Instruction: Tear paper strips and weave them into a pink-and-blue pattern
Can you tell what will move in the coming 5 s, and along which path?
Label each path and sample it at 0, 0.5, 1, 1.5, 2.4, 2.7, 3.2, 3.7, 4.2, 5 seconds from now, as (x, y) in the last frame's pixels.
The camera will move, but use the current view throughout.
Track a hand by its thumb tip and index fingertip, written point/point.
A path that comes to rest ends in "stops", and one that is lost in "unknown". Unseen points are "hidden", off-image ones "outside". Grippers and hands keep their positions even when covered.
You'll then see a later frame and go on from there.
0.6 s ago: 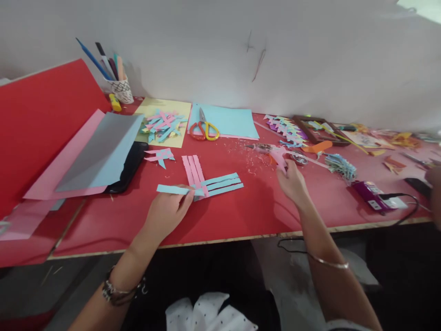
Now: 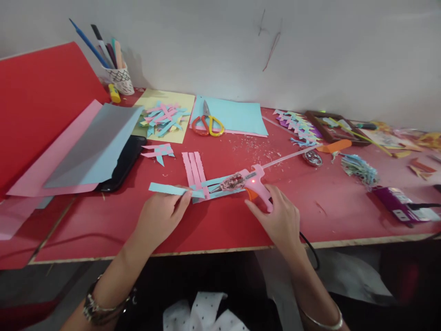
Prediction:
pink hot glue gun: (251, 181) (244, 183) (248, 183) (256, 183) (278, 182) (282, 182) (294, 181) (250, 134) (241, 147) (241, 147)
light blue paper strip: (176, 190) (176, 189) (176, 190) (176, 190) (177, 189) (177, 190) (177, 190) (178, 187) (192, 184) (226, 190)
left hand: (188, 192)/(185, 205) (187, 191)/(185, 204) (187, 191)/(184, 205) (188, 191)/(183, 206) (188, 191)/(180, 207) (189, 192)/(181, 207) (189, 191)/(179, 208) (188, 190)/(183, 205) (197, 197)/(198, 195) (198, 200)/(201, 201)
right hand: (248, 198)/(260, 188) (246, 200)/(252, 190) (252, 200)/(256, 190) (262, 200)/(263, 189) (285, 199)/(286, 192) (288, 199)/(291, 192) (300, 199)/(302, 190) (253, 149)/(259, 145) (190, 194)/(189, 185) (242, 183)/(235, 184)

